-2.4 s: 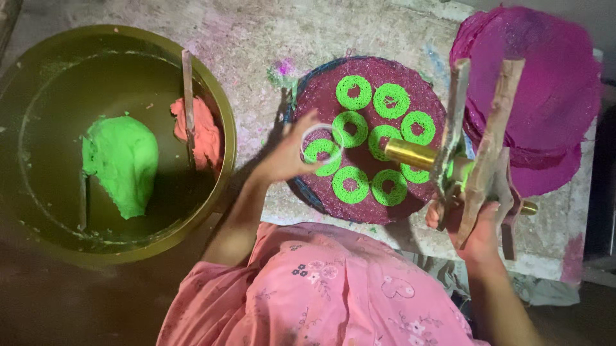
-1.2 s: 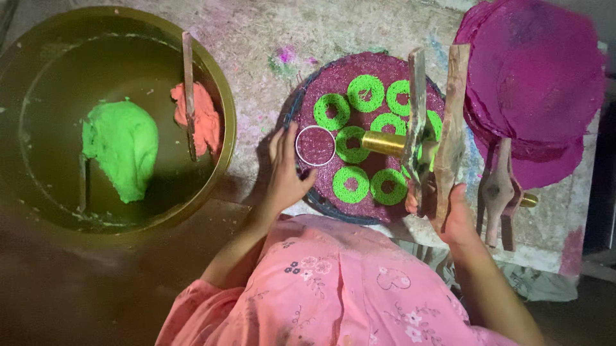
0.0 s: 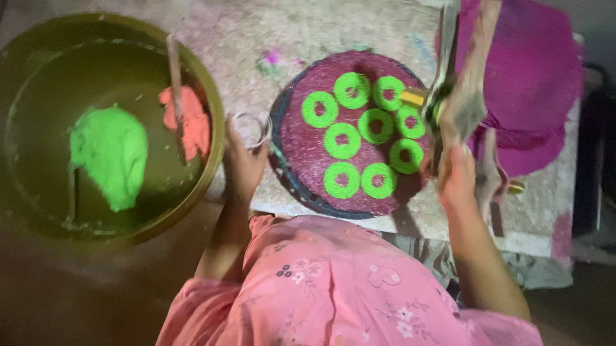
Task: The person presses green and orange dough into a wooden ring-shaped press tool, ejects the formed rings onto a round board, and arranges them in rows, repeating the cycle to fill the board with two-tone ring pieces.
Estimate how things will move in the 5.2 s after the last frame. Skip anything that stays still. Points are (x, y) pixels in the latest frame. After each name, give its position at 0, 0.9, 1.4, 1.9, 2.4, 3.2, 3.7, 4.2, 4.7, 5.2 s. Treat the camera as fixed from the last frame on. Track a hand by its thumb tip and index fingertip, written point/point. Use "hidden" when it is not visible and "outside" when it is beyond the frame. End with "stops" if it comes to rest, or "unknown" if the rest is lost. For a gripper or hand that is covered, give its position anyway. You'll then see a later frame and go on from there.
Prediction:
wooden press with orange dough: (493, 183) (486, 178) (392, 173) (369, 166) (385, 130) (354, 95) (338, 86) (378, 67) (377, 66) (382, 54)
white ring mold: (250, 130) (248, 154) (247, 148) stops
left hand: (269, 143)/(227, 114) (261, 157)/(252, 133) (311, 85)/(346, 95) (292, 94)/(312, 116) (300, 49)/(319, 69) (280, 23)/(298, 42) (264, 32)/(280, 49) (304, 6)/(322, 26) (305, 15)/(323, 29) (320, 49)/(336, 64)
right hand: (457, 143)/(433, 139) (469, 205)/(491, 206) (412, 191)/(389, 213) (392, 181)/(394, 209) (409, 146)/(405, 175) (380, 114)/(374, 132) (362, 104)/(365, 113) (402, 89)/(405, 116) (393, 84)/(397, 95) (399, 75)/(397, 91)

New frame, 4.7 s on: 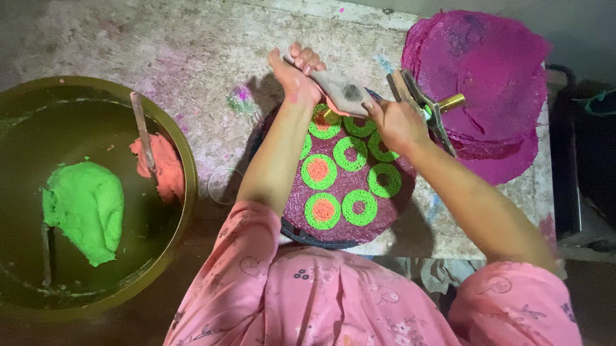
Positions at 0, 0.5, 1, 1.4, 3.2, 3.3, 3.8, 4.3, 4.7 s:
wooden press with orange dough: (344, 96) (348, 84) (470, 184) (461, 215) (461, 220) (461, 220) (461, 220) (445, 210) (378, 225)
round dark-rimmed tray: (332, 168) (332, 168) (332, 168) (332, 168) (332, 168) (332, 168) (326, 161) (316, 144) (328, 162)
maroon mesh sheet with dough rings: (337, 165) (337, 165) (337, 165) (337, 165) (337, 165) (337, 165) (330, 159) (320, 144) (332, 160)
stack of magenta mesh sheets: (476, 88) (476, 88) (476, 88) (476, 88) hidden (157, 9) (181, 53) stops
left hand: (274, 45)/(292, 58) (293, 75)/(311, 86) (330, 110)/(333, 97) (397, 121)/(404, 108) (238, 217)/(245, 204) (243, 219)/(250, 207) (261, 205)/(247, 181) (240, 111)/(240, 87) (367, 246)/(380, 200)
right hand: (365, 105)/(372, 113) (371, 95)/(371, 108) (441, 206)/(454, 206) (437, 222)/(455, 209) unknown

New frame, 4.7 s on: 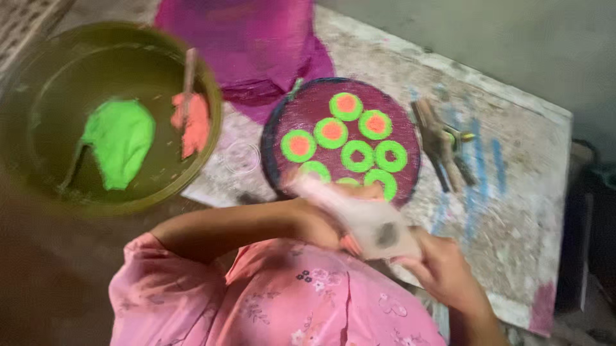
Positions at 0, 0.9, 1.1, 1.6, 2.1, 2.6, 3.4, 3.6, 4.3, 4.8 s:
wooden press with orange dough: (371, 229) (68, 210) (108, 189) (131, 203) (125, 204) (72, 165) (133, 160) (75, 142) (102, 100) (112, 95)
wooden spatula for orange dough: (187, 94) (187, 94) (187, 94) (238, 132) (249, 156) (236, 129) (183, 134) (127, 109) (178, 128) (178, 115)
left hand: (354, 249)/(379, 208) (133, 220)/(153, 219) (150, 204)/(156, 194) (177, 205)/(175, 194) (174, 204)/(167, 191) (131, 166)/(80, 131) (174, 161)/(167, 141) (139, 139)/(133, 127) (151, 104)/(115, 76) (146, 100)/(125, 79)
right hand: (407, 263)/(410, 248) (232, 128)/(213, 117) (190, 82)/(161, 71) (264, 128)/(261, 126) (268, 153)/(274, 157) (264, 111)/(257, 119) (185, 151)/(170, 137) (203, 116)/(172, 98) (204, 138)/(182, 115) (209, 122)/(189, 106)

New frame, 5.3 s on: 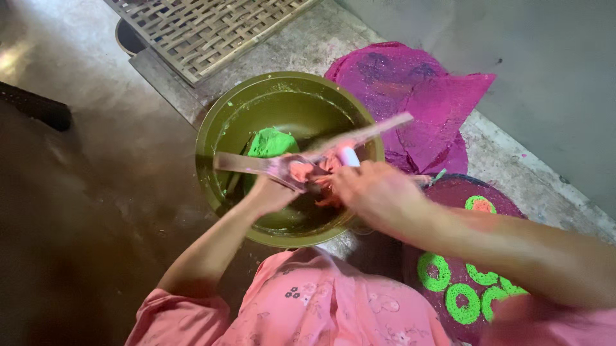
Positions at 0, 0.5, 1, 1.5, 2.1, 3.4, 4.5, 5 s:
wooden press with orange dough: (296, 171) (286, 163) (247, 155) (378, 237) (468, 287) (459, 263) (509, 276) (497, 264)
wooden spatula for orange dough: (371, 180) (359, 175) (348, 166) (373, 164) stops
left hand: (305, 180)/(311, 164) (293, 165)/(292, 150) (274, 173)/(275, 156) (391, 266)/(400, 240) (455, 318)/(479, 299) (425, 183)/(441, 194) (485, 193)/(497, 202) (466, 181)/(473, 192)
right hand: (356, 192)/(349, 178) (347, 186)/(344, 173) (353, 171)/(354, 164) (517, 249)/(490, 189) (497, 343)/(498, 289) (481, 299)/(451, 306) (525, 317)/(484, 330) (522, 294)/(497, 319)

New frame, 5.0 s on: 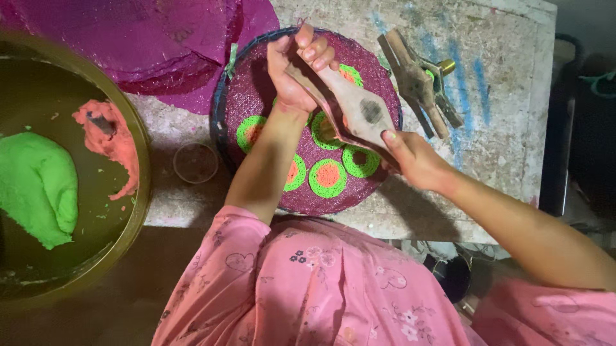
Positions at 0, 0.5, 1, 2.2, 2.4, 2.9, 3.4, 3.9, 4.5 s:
wooden press with orange dough: (358, 113) (401, 126) (397, 144) (401, 101) (443, 126) (427, 183) (449, 191) stops
maroon mesh sheet with dough rings: (312, 121) (312, 121) (312, 121) (312, 121) (312, 121) (312, 121) (310, 121) (306, 121) (438, 67)
left hand: (287, 40)/(300, 50) (301, 31)/(333, 45) (317, 58)/(335, 82) (308, 4)/(346, 24) (236, 65)/(250, 48) (222, 126)/(216, 112) (222, 97)/(214, 92) (221, 96)/(214, 91) (330, 39)/(330, 36)
right hand: (388, 129)/(387, 159) (423, 140)/(399, 171) (413, 156)/(409, 185) (408, 129)/(393, 133) (441, 180)/(424, 176) (424, 201)/(444, 202) (375, 79)/(377, 73) (360, 77)/(365, 72) (502, 60)/(499, 52)

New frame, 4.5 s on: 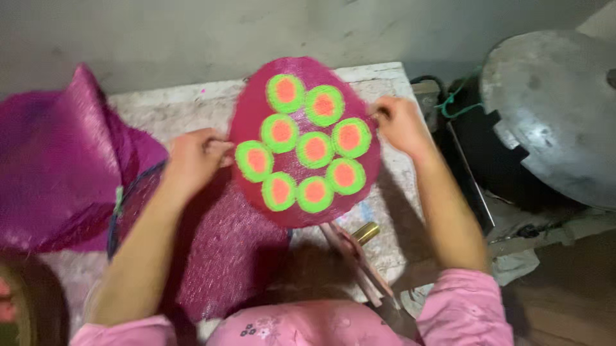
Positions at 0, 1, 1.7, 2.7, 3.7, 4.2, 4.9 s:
wooden press with green dough: (297, 157) (297, 157) (297, 155) (282, 193) (169, 256) (159, 249) (320, 214)
white ring mold: (108, 296) (108, 296) (108, 296) (187, 257) (206, 257) (206, 257) (198, 254)
maroon mesh sheet with dough rings: (303, 144) (366, 116) stops
left hand: (224, 147)/(226, 144) (162, 216)/(144, 200) (173, 263)/(146, 255) (208, 272)/(202, 268) (116, 222)/(143, 225) (94, 214)/(125, 219) (229, 261)/(175, 224)
right hand: (375, 115)/(369, 110) (333, 187)/(328, 168) (305, 192)/(310, 162) (328, 227)/(320, 204) (235, 230)/(277, 244) (223, 229)/(243, 230) (371, 223)/(341, 241)

